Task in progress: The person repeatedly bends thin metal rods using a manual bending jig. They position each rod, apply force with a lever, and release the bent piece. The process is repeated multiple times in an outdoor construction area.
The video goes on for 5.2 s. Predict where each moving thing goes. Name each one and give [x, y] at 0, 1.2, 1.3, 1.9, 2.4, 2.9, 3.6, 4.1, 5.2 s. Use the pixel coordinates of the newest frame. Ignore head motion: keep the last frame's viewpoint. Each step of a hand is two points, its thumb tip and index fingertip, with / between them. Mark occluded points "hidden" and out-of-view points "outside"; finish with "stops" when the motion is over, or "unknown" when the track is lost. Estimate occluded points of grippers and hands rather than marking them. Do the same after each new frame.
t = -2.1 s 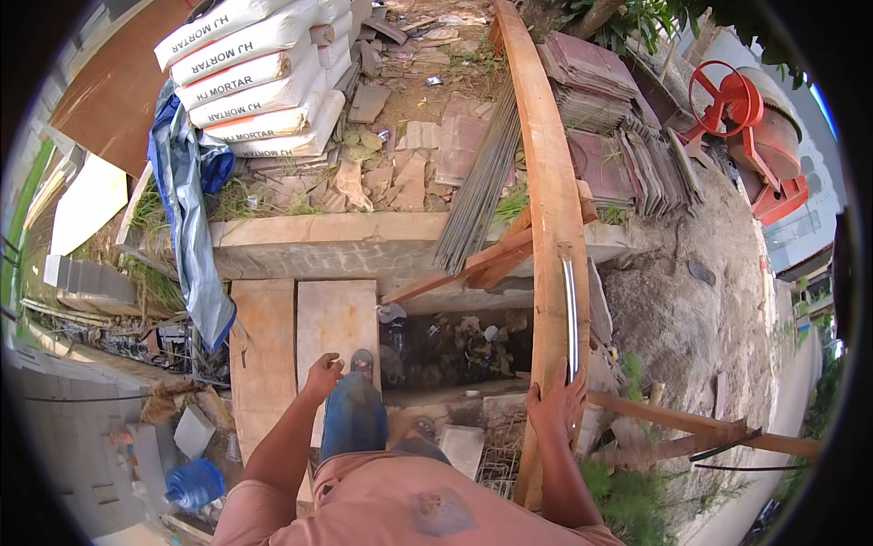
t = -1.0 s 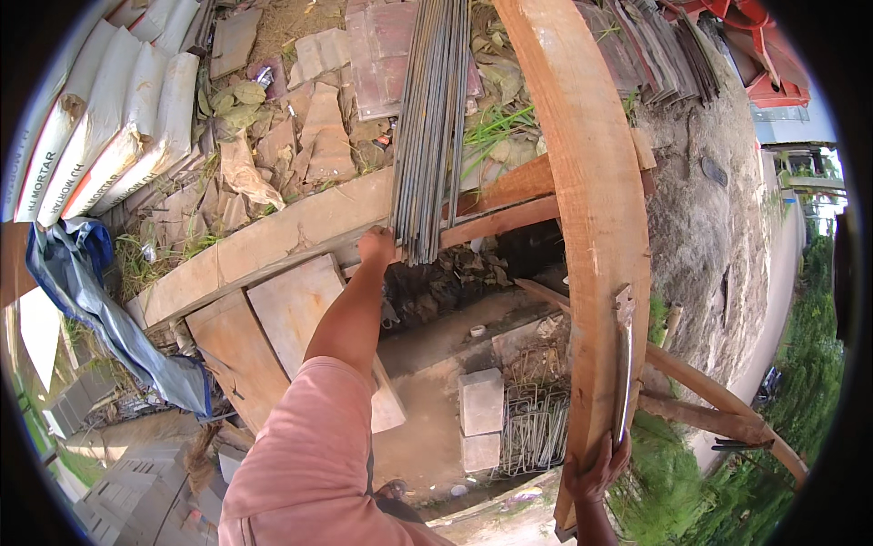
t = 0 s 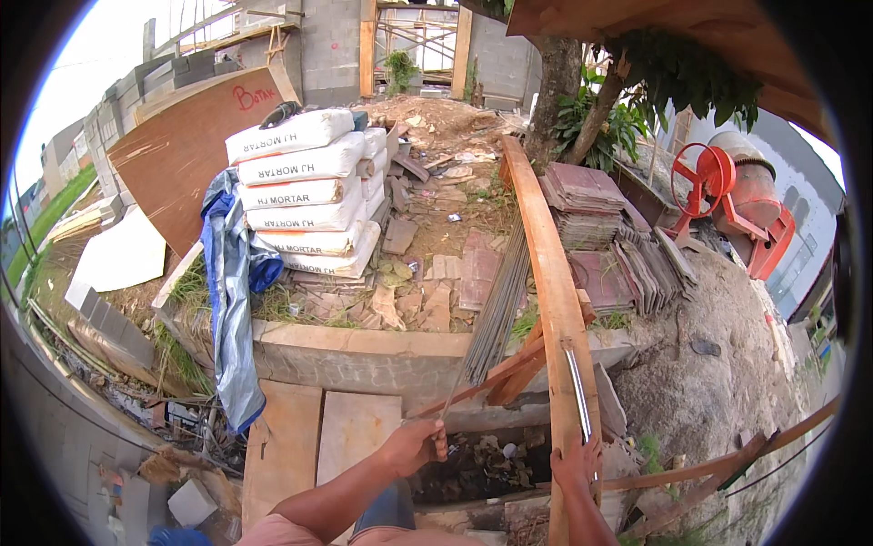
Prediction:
thin steel rod: [484, 321] [455, 362] [467, 371] [462, 411] [458, 450] [469, 509] outside outside outside
chrome pipe bending lever: [578, 396] [578, 396] [578, 396] [576, 395] [570, 420] outside outside outside hidden
left hand: [439, 422]/[439, 434] [365, 504]/[363, 513] [374, 505]/[372, 516] [390, 528]/[391, 527] outside outside outside outside [592, 479]/[589, 448]
right hand: [558, 454]/[583, 430] [546, 439]/[573, 420] [549, 439]/[575, 419] [565, 422]/[582, 410] [556, 436]/[554, 439] outside outside unknown

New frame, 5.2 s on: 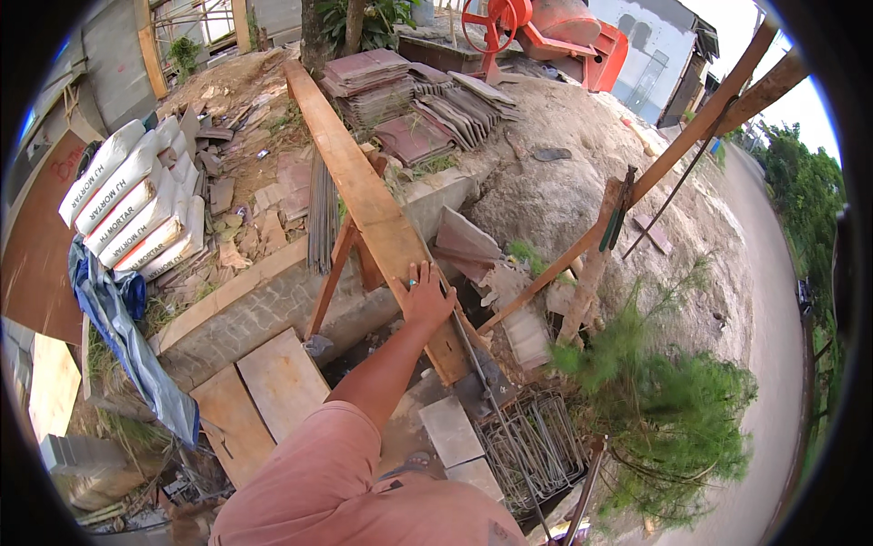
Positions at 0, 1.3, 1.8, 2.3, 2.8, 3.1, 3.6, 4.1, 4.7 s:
thin steel rod: [488, 389] [491, 402] [483, 409] [471, 410] [482, 396] [486, 395] [489, 409] [491, 405] [490, 401]
chrome pipe bending lever: [585, 494] [586, 511] [589, 529] [580, 529] [586, 516] [586, 472] [543, 453] [556, 434] [563, 397]
right hand: [551, 540]/[555, 544] outside outside outside outside [563, 509]/[574, 512] [573, 478]/[584, 478] [588, 453]/[596, 450] [604, 387]/[600, 383]

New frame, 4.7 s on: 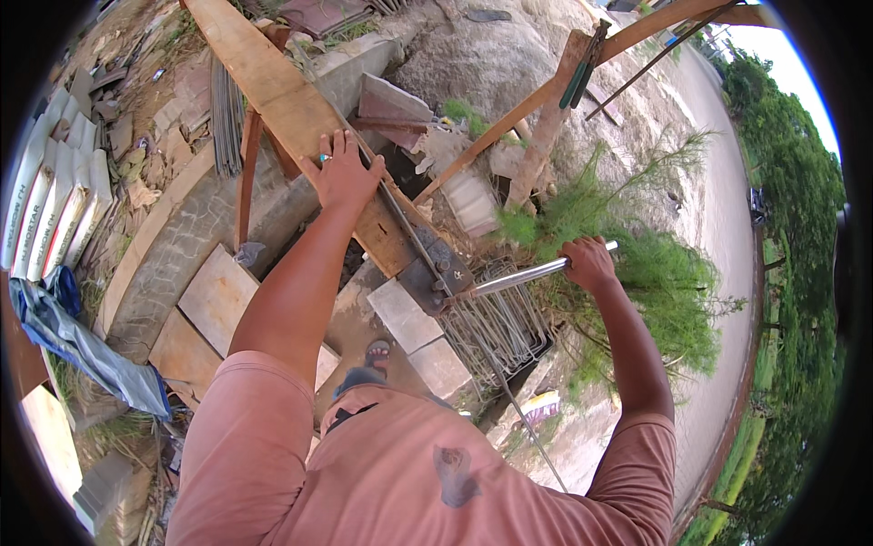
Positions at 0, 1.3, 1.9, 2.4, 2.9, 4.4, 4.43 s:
thin steel rod: [442, 284] [447, 304] [450, 294] [466, 291] [430, 312] [414, 259] [422, 256]
chrome pipe bending lever: [525, 274] [500, 239] [503, 232] [518, 207] [505, 307] [447, 369] [449, 367]
left hand: [376, 160]/[344, 132] [491, 363]/[499, 382] [499, 362]/[497, 379] [544, 470]/[542, 479] [322, 499]/[316, 498] [157, 355]/[150, 358] [161, 361]/[154, 363]
right hand: [569, 262]/[565, 258] [541, 241]/[544, 233] [544, 235]/[548, 230] [567, 218]/[568, 209] [531, 338]/[538, 328] [449, 424]/[460, 426] [449, 423]/[461, 424]

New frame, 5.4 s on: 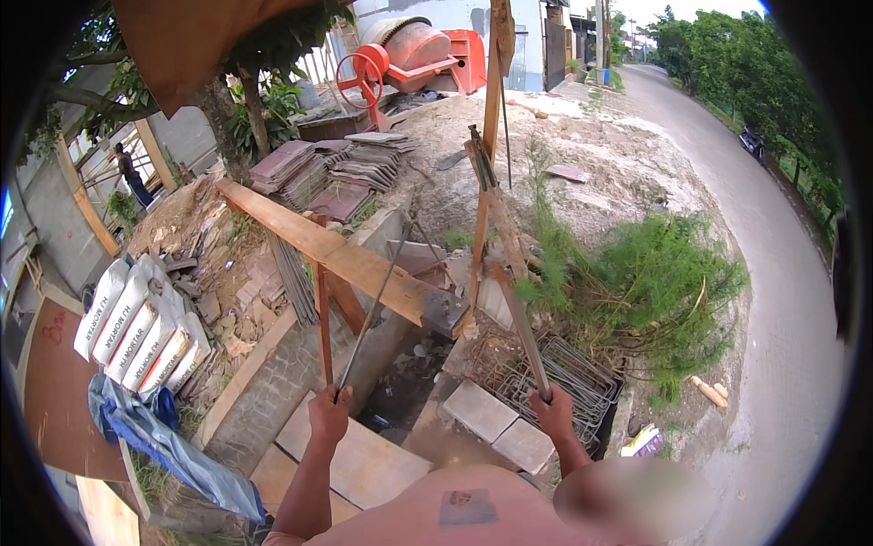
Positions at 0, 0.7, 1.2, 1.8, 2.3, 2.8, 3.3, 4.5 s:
thin steel rod: [416, 225] [430, 304] [438, 314] [438, 313] [434, 311] [436, 310] [436, 312] [441, 316]
chrome pipe bending lever: [524, 332] [516, 287] [511, 311] [513, 320] [504, 318] [506, 323] [505, 321] [532, 342]
left hand: [349, 391]/[340, 406] [370, 448]/[376, 464] [342, 407]/[335, 420] [325, 380]/[315, 394] [321, 371]/[308, 386] [330, 366]/[318, 381] stops
right hand: [529, 392]/[538, 397] [546, 328]/[553, 328] [535, 361]/[544, 361] [522, 374]/[530, 377] [514, 370]/[523, 372] [515, 373]/[524, 376] [515, 374]/[525, 376] [575, 347]/[584, 341]

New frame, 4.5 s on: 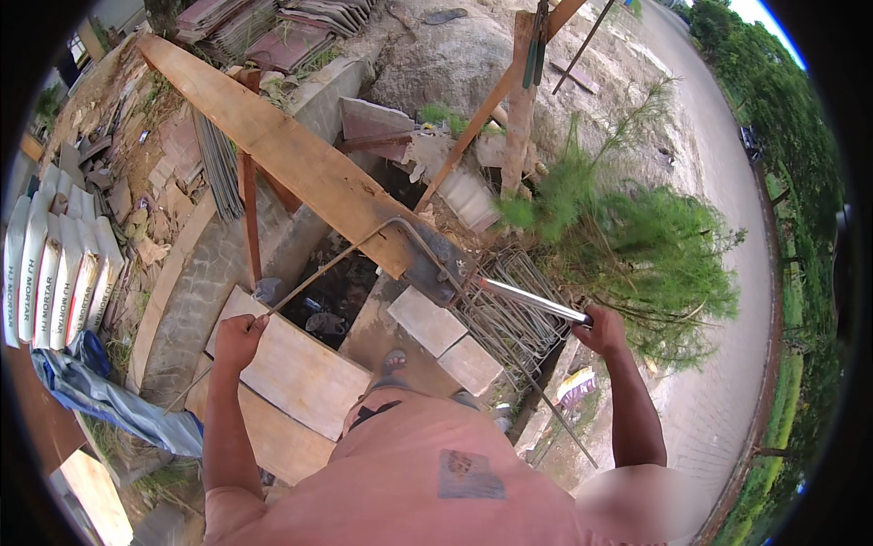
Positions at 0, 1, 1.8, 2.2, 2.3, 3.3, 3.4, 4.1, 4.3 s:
chrome pipe bending lever: [529, 299] [541, 279] [535, 260] [535, 259] [534, 260] [532, 258] [531, 257] [531, 249] [520, 232]
left hand: [266, 317]/[249, 338] [268, 320]/[251, 341] [267, 321]/[247, 343] [267, 322]/[248, 342] [267, 321]/[249, 342] [266, 321]/[251, 340] [266, 321]/[251, 340] [271, 323]/[257, 326] [349, 338]/[330, 326]
right hand: [577, 326]/[589, 322] [594, 267]/[594, 256] [573, 234]/[584, 231] [571, 234]/[580, 232] [572, 236]/[580, 233] [573, 236]/[576, 233] [572, 235]/[577, 232] [573, 240]/[577, 235] [563, 226]/[568, 223]

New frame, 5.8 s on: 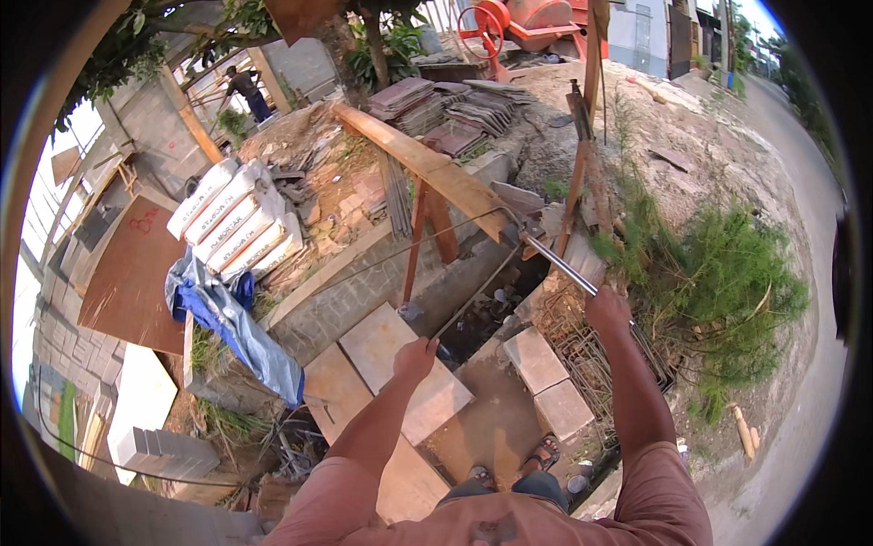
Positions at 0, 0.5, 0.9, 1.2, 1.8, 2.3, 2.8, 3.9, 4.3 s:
thin steel rod: [516, 222] [521, 221] [522, 220] [518, 220] [517, 219] [509, 217] [522, 222] [467, 87] [463, 38]
chrome pipe bending lever: [565, 269] [572, 278] [579, 281] [554, 290] [591, 299] [583, 301] [573, 301] [591, 281] [571, 238]
left hand: [439, 340]/[429, 350] [432, 353]/[422, 365] [434, 346]/[423, 356] [411, 302]/[403, 306] [444, 310]/[441, 312] [432, 283]/[430, 280] [407, 266]/[399, 282] [412, 267]/[415, 284] [505, 204]/[520, 220]
right hand: [590, 296]/[602, 302] [597, 307]/[611, 317] [601, 313]/[619, 328] [567, 332]/[580, 351] [595, 347]/[611, 366] [589, 350]/[605, 365] [582, 346]/[596, 367] [540, 334]/[542, 342] [530, 297]/[527, 302]

